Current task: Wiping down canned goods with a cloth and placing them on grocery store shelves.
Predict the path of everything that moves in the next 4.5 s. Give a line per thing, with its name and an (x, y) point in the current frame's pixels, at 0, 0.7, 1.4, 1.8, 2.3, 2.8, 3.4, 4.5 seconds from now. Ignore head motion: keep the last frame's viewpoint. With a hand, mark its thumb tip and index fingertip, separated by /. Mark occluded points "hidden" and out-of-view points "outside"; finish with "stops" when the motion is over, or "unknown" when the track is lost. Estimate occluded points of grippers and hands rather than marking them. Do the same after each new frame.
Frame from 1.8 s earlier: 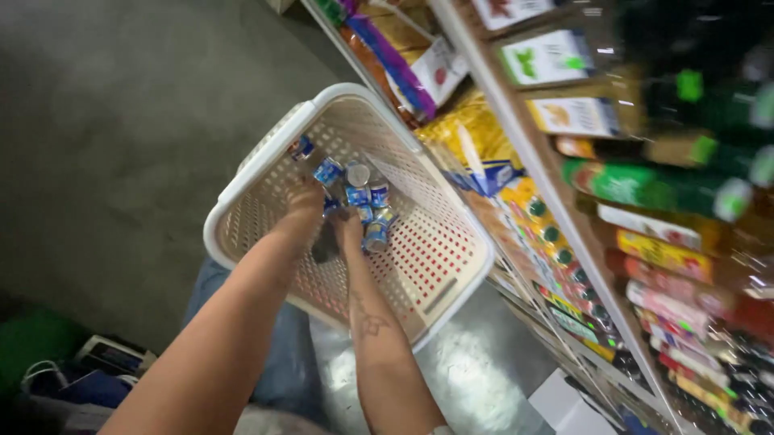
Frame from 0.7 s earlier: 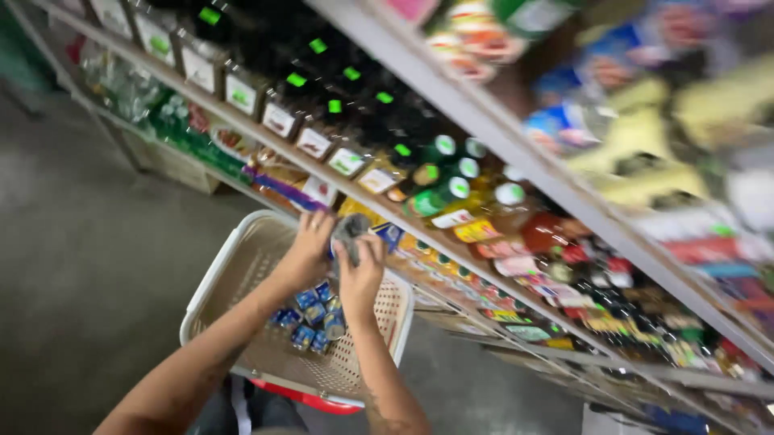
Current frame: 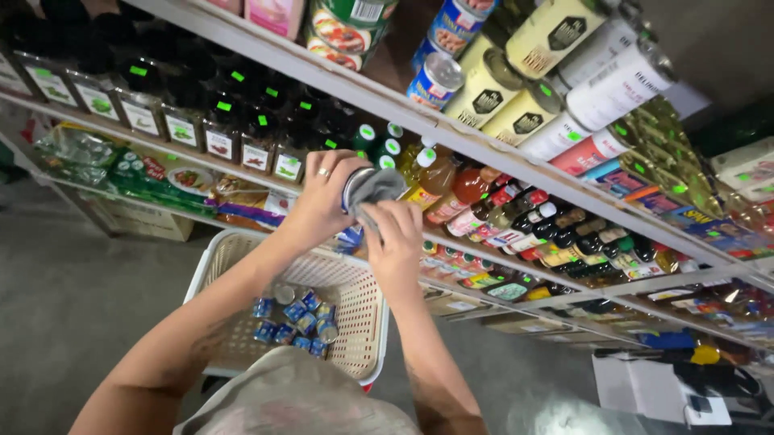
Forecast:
gray cloth: (377, 193) (400, 195) (396, 223) (397, 213) (388, 209) (390, 176) (391, 222) (419, 240)
blue Vienna sausage can: (357, 191) (373, 201) (375, 212) (369, 197) (379, 219) (384, 211) (390, 202) (381, 187)
left hand: (360, 218)/(370, 164) (374, 228)/(380, 171) (377, 241)/(385, 183) (382, 184)/(352, 172) (370, 173)/(390, 199) (340, 147)/(384, 166) (384, 216)/(398, 186) (395, 219)/(378, 164)
right hand: (365, 209)/(367, 203) (384, 197)/(384, 188) (376, 205)/(389, 203) (412, 194)/(417, 192) (416, 188)/(419, 180) (370, 204)/(381, 176) (397, 185)/(398, 150) (426, 198)/(426, 197)

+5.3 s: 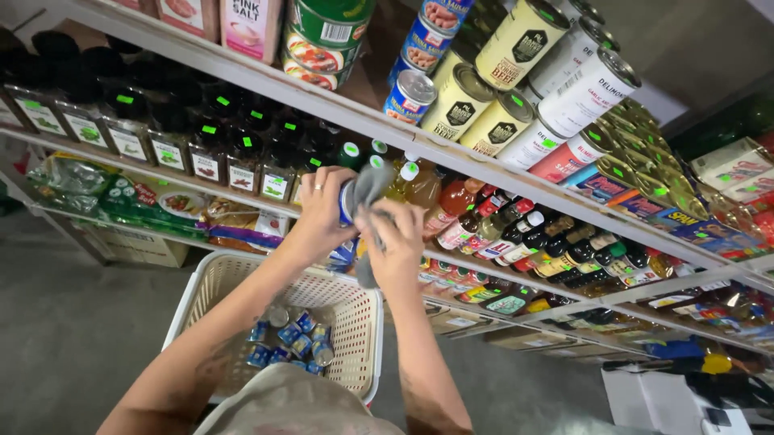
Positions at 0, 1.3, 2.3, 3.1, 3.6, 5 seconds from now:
gray cloth: (369, 211) (359, 265) (370, 170) (380, 194) stops
blue Vienna sausage can: (348, 202) (358, 207) (407, 50) (407, 63) stops
blue Vienna sausage can: (410, 98) (410, 98) hidden (385, 99) (387, 105) (382, 98)
left hand: (361, 229)/(352, 175) (350, 184)/(359, 190) (418, 83)/(399, 16) (413, 79)/(392, 46) (415, 97)/(388, 46) (402, 106)/(379, 70)
right hand: (365, 214)/(366, 208) (369, 207)/(371, 176) (396, 90)/(433, 71) (390, 117)/(408, 102) (388, 122)/(405, 113) (385, 119)/(402, 104)

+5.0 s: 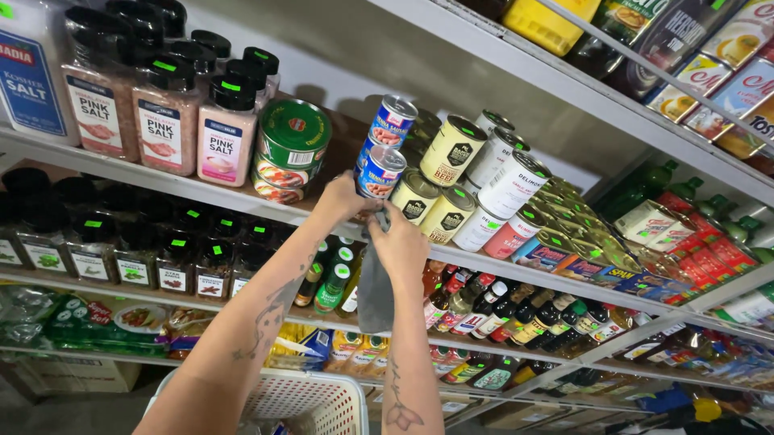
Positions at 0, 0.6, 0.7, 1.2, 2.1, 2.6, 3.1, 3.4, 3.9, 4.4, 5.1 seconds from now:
blue Vienna sausage can: (381, 172) (382, 173) (382, 172) (381, 172) (385, 171) (384, 175) (388, 171) (387, 168) (387, 162) (386, 162) (375, 146)
blue Vienna sausage can: (366, 205) (369, 207) (368, 206) (368, 207) (371, 203) (367, 204) (372, 201) (374, 199) (374, 190) (373, 190) (364, 177)
left hand: (383, 209)/(360, 183) (381, 209)/(358, 185) (381, 208)/(359, 184) (381, 208)/(362, 185) (376, 199)/(368, 186) (354, 134)/(369, 162) (351, 140)/(359, 164) (367, 161)/(359, 175) (373, 178)/(362, 177) (376, 191)/(362, 176) (369, 272)/(373, 247)
right hand: (370, 222)/(383, 208) (372, 223)/(386, 206) (372, 222)/(385, 205) (374, 221)/(384, 205) (371, 218)/(379, 215) (369, 220)/(379, 214) (367, 219)/(380, 207) (366, 215)/(380, 204) (364, 215)/(381, 199) (367, 215)/(384, 196) (372, 265)/(380, 252)

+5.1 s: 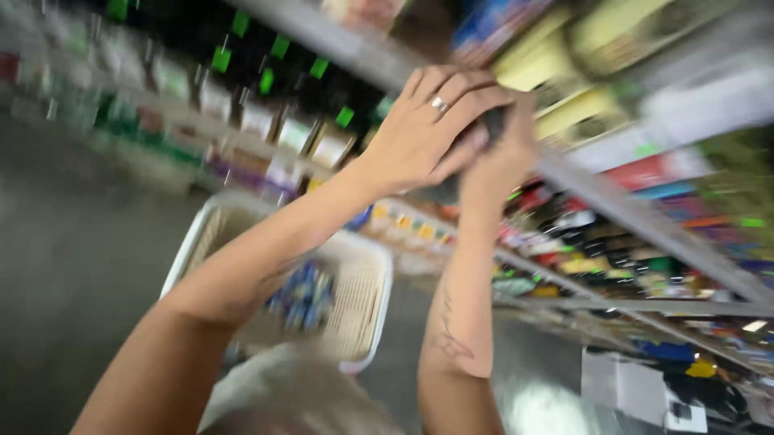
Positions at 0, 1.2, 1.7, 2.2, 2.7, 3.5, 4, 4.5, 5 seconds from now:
gray cloth: (466, 157) (277, 313) (286, 198) (363, 199) (398, 191) (395, 112) (358, 145) (358, 202) (377, 219)
blue Vienna sausage can: hidden hidden (280, 209) (320, 139) (390, 156) (368, 147) (344, 142) (349, 171) (362, 159)
left hand: (466, 132)/(489, 97) (274, 293)/(275, 289) (305, 233)/(289, 191) (348, 181)/(318, 100) (406, 204)/(395, 112) (365, 98)/(376, 109) (379, 168)/(373, 118) (390, 100)/(369, 106) (392, 162)/(377, 133)
right hand: (461, 119)/(479, 103) (280, 294)/(286, 285) (288, 213)/(293, 203) (391, 176)/(392, 152) (458, 124)/(443, 107) (413, 166)/(402, 163) (370, 172)/(365, 169) (381, 158)/(378, 163) (408, 141)/(406, 110)

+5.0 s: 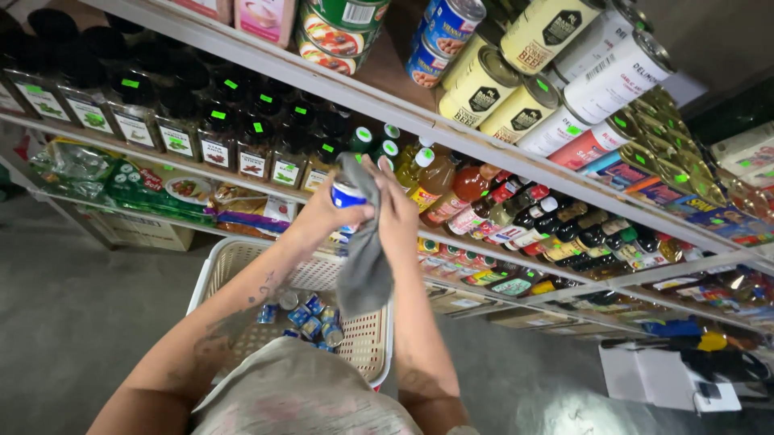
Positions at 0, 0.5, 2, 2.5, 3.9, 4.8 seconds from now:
gray cloth: (364, 248) (352, 237) (392, 237) (372, 220) (354, 235) (373, 245)
blue Vienna sausage can: (348, 205) (345, 198) (354, 201) (361, 214) (365, 181) (365, 193)
left hand: (371, 204)/(358, 185) (367, 222)/(359, 180) (380, 208)/(358, 175) (355, 185)/(375, 204) (343, 156)/(373, 174) (358, 223)/(371, 168)
right hand: (379, 186)/(374, 165) (357, 200)/(349, 200) (419, 177)/(417, 186) (381, 193)/(380, 184) (360, 217)/(366, 206) (366, 207)/(377, 203)

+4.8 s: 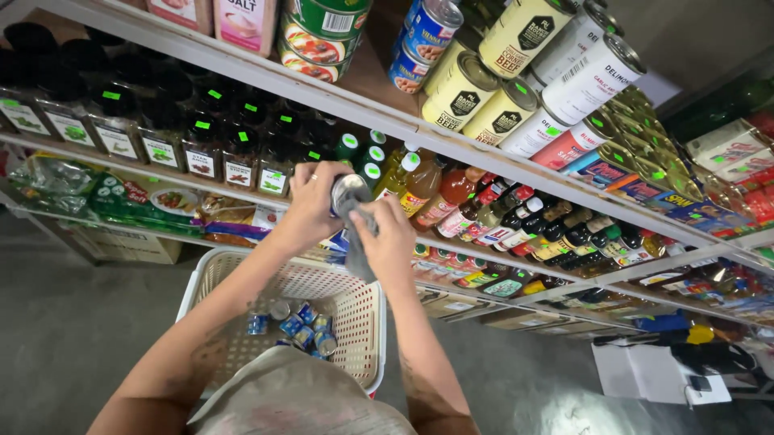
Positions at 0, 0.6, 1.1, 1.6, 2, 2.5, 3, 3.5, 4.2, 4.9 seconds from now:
gray cloth: (359, 248) (356, 237) (367, 219) (363, 235) (365, 231) (384, 219) (358, 197) (349, 225) (358, 212) (368, 200)
left hand: (343, 227)/(353, 172) (352, 217)/(363, 171) (353, 225)/(362, 172) (355, 218)/(352, 174) (333, 168)/(362, 184) (372, 224)/(342, 170) (355, 231)/(357, 178) (356, 215)/(354, 171) (319, 163)/(364, 183) (360, 233)/(361, 179)
right hand: (350, 211)/(361, 206) (358, 203)/(365, 202) (372, 183)/(373, 186) (358, 203)/(365, 202) (382, 192)/(379, 180) (383, 187)/(392, 175) (355, 202)/(360, 198) (344, 198)/(355, 196) (341, 215)/(360, 194) (364, 187)/(370, 184)

